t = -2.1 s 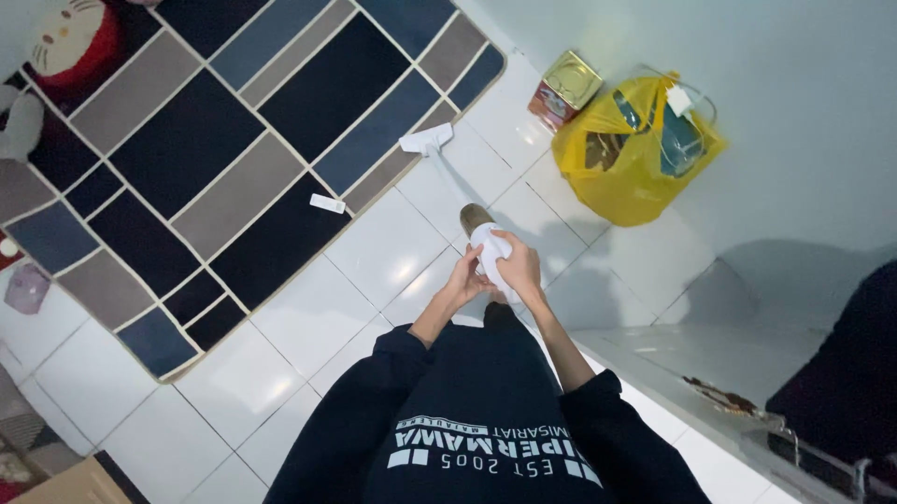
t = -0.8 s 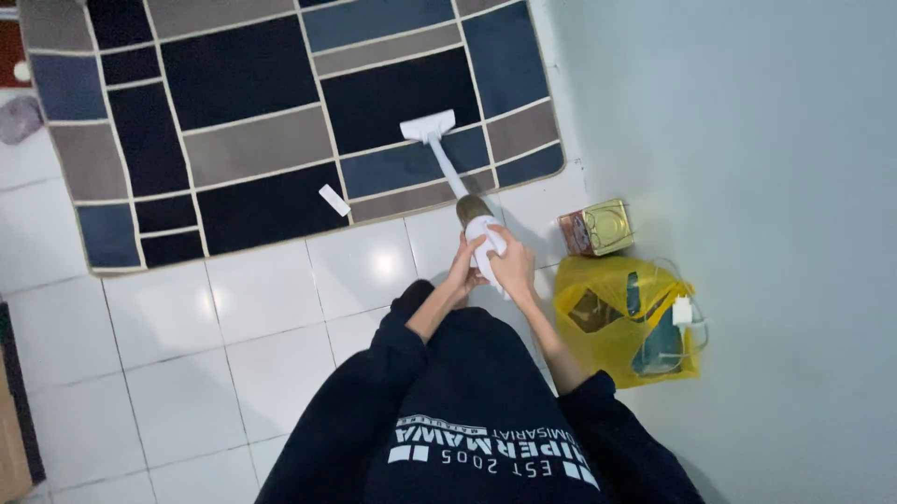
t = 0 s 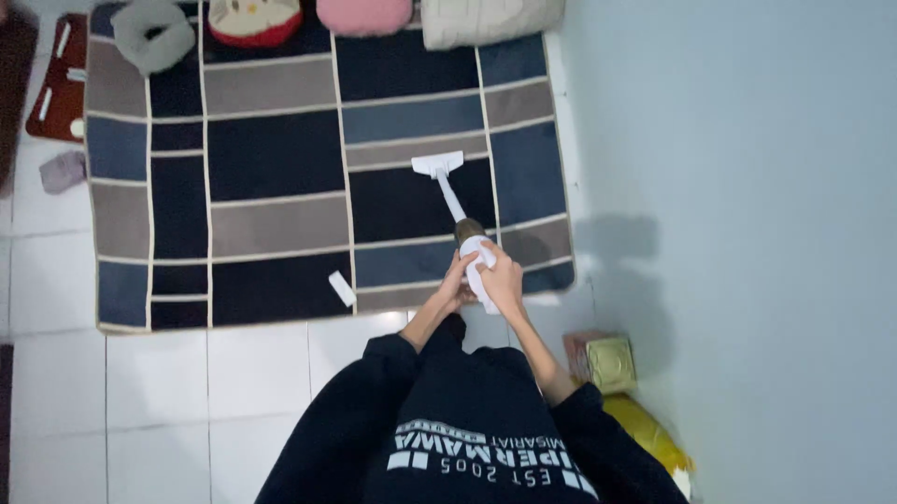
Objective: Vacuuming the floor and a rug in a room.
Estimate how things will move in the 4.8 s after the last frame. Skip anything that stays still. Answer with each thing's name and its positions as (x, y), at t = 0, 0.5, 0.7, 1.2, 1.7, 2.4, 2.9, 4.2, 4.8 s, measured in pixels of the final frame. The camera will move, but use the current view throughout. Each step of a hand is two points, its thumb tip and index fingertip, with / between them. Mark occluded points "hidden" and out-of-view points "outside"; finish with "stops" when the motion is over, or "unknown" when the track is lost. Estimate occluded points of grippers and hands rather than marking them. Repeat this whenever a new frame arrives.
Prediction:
white stick vacuum cleaner: (468, 231) (457, 195) (450, 181) (450, 143) (456, 139) (465, 130) (466, 120) (466, 111) (464, 110)
left hand: (475, 253)/(470, 245) (462, 215)/(455, 209) (455, 198)/(451, 195) (452, 159)/(455, 162) (456, 153)/(474, 156) (461, 146)/(474, 146) (463, 139)/(471, 135) (465, 124)/(470, 122) (462, 126)/(466, 125)
right hand: (478, 263)/(483, 242) (464, 222)/(479, 192) (457, 205)/(479, 172) (453, 154)/(467, 137) (453, 155)/(464, 149) (459, 149)/(471, 146) (463, 140)/(474, 136) (469, 131)/(476, 129) (465, 130)/(474, 129)

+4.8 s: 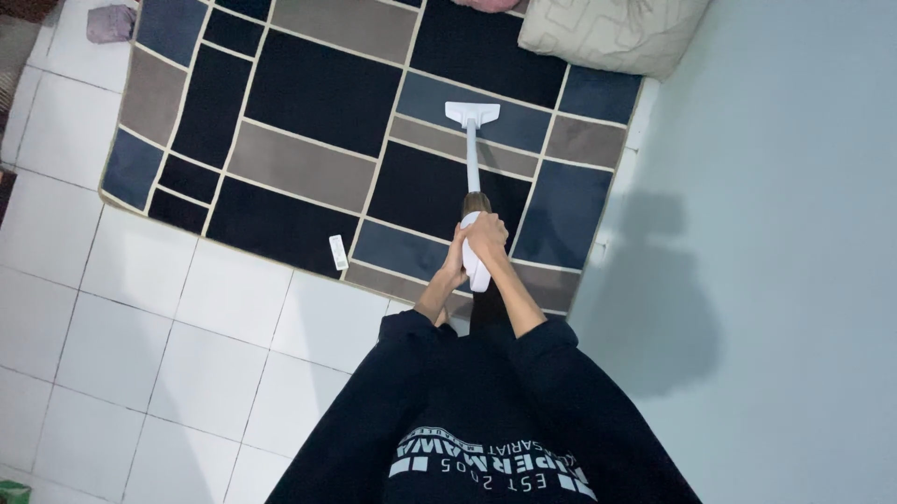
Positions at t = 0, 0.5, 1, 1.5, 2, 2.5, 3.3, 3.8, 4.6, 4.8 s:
white stick vacuum cleaner: (475, 204) (477, 206) (478, 204) (475, 206) (458, 215) (440, 216) (436, 273) (428, 283) (397, 322) (385, 348)
left hand: (469, 223)/(472, 216) (472, 225)/(471, 217) (472, 224)/(474, 215) (470, 225)/(476, 218) (458, 237)/(447, 233) (445, 241)/(435, 237) (452, 287)/(440, 288) (443, 300)/(444, 281) (415, 336)/(414, 318) (406, 357)/(403, 336)
right hand: (470, 224)/(479, 224) (475, 227)/(482, 227) (473, 226)/(481, 226) (474, 225)/(481, 224) (462, 236)/(470, 229) (448, 237)/(455, 225) (454, 283)/(453, 273) (446, 297)/(443, 284) (416, 335)/(415, 322) (406, 356)/(404, 344)

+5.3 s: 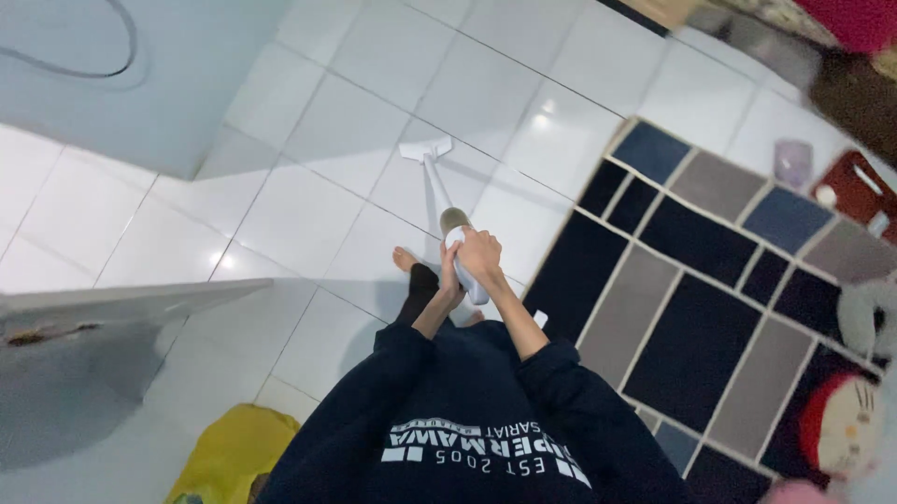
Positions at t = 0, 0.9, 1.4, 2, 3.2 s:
white stick vacuum cleaner: (453, 221) (292, 179) (239, 195) (226, 202) (217, 212)
left hand: (456, 241)/(456, 233) (306, 188)/(311, 185) (250, 192)/(255, 192) (236, 197)/(248, 201) (230, 212)/(231, 202)
right hand: (462, 242)/(463, 228) (310, 183)/(304, 175) (252, 185)/(242, 185) (237, 192)/(226, 192) (221, 207)/(219, 210)

